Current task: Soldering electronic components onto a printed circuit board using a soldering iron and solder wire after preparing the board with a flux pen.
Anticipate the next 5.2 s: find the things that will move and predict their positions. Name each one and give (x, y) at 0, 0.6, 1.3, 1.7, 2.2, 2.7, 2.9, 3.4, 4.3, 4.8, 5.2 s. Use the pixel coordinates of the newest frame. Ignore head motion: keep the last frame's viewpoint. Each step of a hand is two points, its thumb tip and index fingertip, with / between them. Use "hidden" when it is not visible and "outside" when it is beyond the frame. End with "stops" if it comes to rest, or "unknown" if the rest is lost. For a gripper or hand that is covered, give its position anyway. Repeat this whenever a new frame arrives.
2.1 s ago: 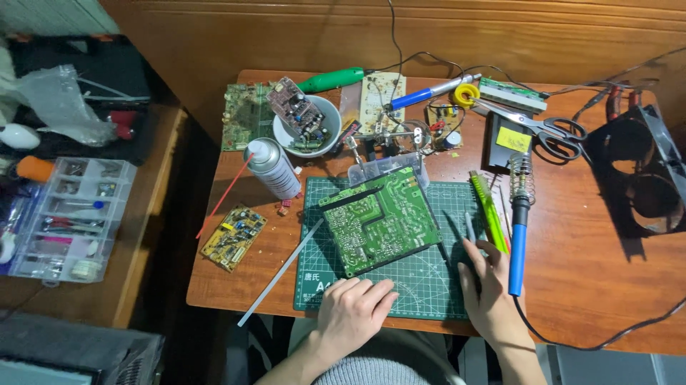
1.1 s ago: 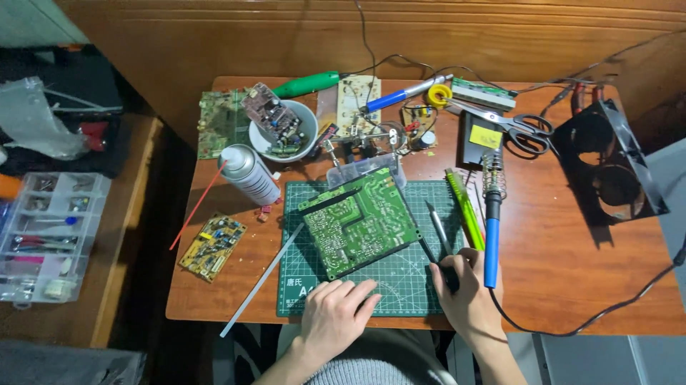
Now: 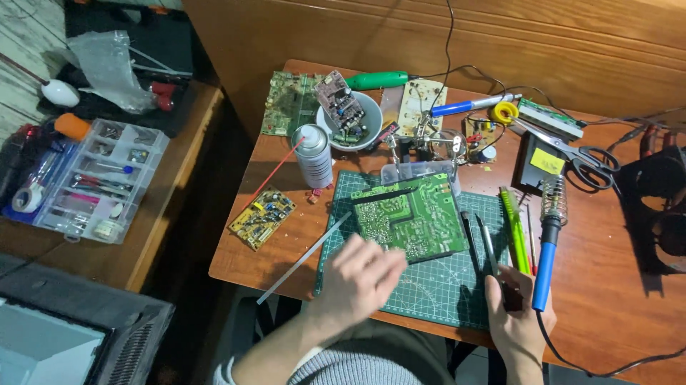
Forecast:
black curved tweezers: (384, 196) (396, 200) (428, 259) (439, 277) (438, 279) (435, 285) (432, 288) (428, 290) (414, 280) (416, 275) (413, 270)
left hand: (405, 263)/(403, 260) (399, 203)/(397, 194) (427, 264)/(421, 261) (442, 281)/(440, 289) (442, 287)/(444, 263) (426, 286)/(436, 280) (428, 288)/(437, 279) (417, 287)/(431, 282) (417, 287)/(424, 273) (413, 278)/(422, 265) (410, 273)/(419, 261)
right hand: (493, 280)/(502, 268) (515, 270)/(562, 255) (445, 294)/(458, 270) (447, 288)/(448, 278) (463, 281)/(453, 274) (457, 284)/(443, 281) (457, 287)/(442, 285) (456, 288)/(438, 288) (463, 268)/(464, 263) (457, 267)/(456, 261) (447, 275)/(450, 263)

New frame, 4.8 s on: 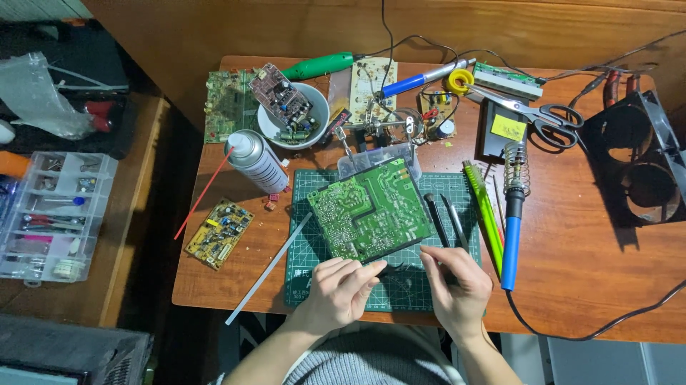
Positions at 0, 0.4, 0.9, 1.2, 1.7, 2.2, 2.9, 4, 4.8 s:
soldering iron with blue handle and black collar: (514, 218) (514, 218) (514, 218) (514, 218) (514, 218) (514, 218) (509, 304) (474, 282) (467, 275)
left hand: (376, 277)/(385, 262) (373, 272)/(382, 257) (378, 272)/(387, 260) (381, 273)/(388, 262) (363, 275)/(375, 259) (363, 277)/(375, 258) (373, 274)/(370, 260) (383, 281)/(382, 275) (379, 277)/(379, 279)
right hand: (423, 256)/(422, 250) (413, 267)/(415, 254) (410, 268)/(414, 261) (412, 267)/(413, 265) (443, 262)/(460, 228) (469, 238)/(538, 202) (501, 306)/(500, 268) (478, 286)/(469, 276) (483, 283)/(473, 271)

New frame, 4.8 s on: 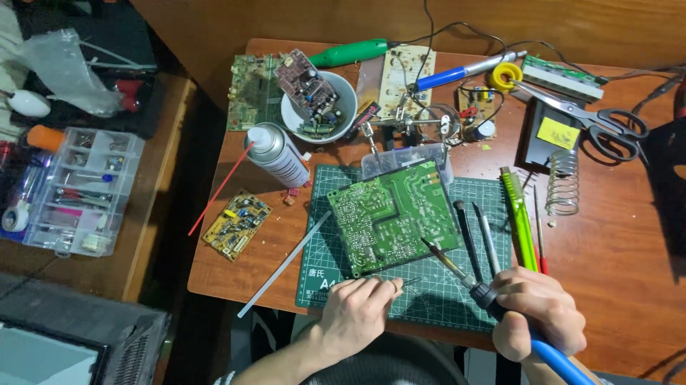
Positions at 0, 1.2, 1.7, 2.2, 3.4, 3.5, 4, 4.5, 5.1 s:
black curved tweezers: (394, 286) (391, 287) (392, 285) (401, 288) (384, 286) (368, 275) (367, 261) (371, 268) (372, 268)
soldering iron with blue handle and black collar: (497, 306) (481, 311) (477, 311) (478, 312) (483, 307) (482, 303) (471, 296) (460, 300) (455, 302)
left hand: (396, 287)/(396, 289) (391, 287)/(378, 304) (394, 287)/(384, 297) (400, 293)/(401, 286) (386, 292)/(384, 288) (374, 286)/(372, 279) (368, 272)/(368, 270) (370, 270)/(368, 264) (370, 268)/(368, 262)
right hand: (515, 316)/(504, 298) (509, 320)/(495, 313) (504, 319)/(487, 314) (501, 318)/(486, 311) (503, 318)/(491, 308) (496, 313)/(489, 301) (461, 297)/(481, 289) (456, 300)/(466, 310) (448, 300)/(460, 308)

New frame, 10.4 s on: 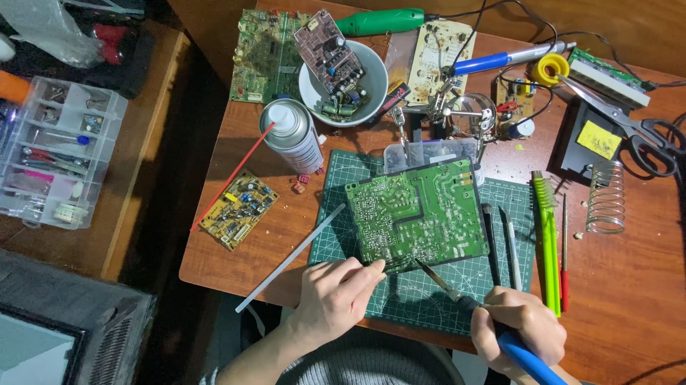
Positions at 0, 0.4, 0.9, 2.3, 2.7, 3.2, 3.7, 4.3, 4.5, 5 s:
right hand: (476, 304)/(483, 320) (474, 303)/(483, 323) (476, 300)/(487, 326) (472, 304)/(482, 325) (474, 302)/(483, 322) (477, 306)/(485, 325) (475, 311)/(485, 324) (467, 316)/(475, 327) stops

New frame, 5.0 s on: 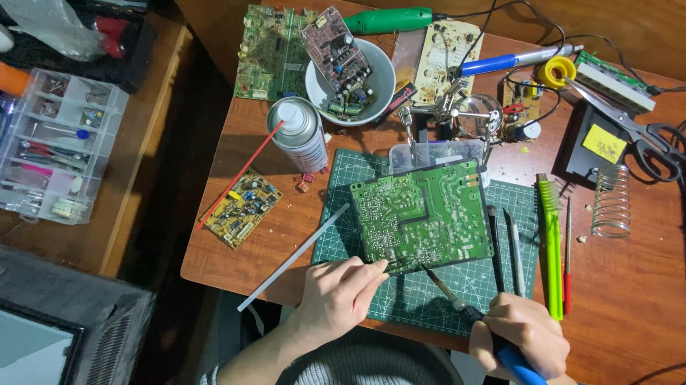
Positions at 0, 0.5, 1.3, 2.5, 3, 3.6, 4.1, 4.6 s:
right hand: (473, 315)/(478, 330) (474, 315)/(486, 329) (478, 318)/(491, 329) stops

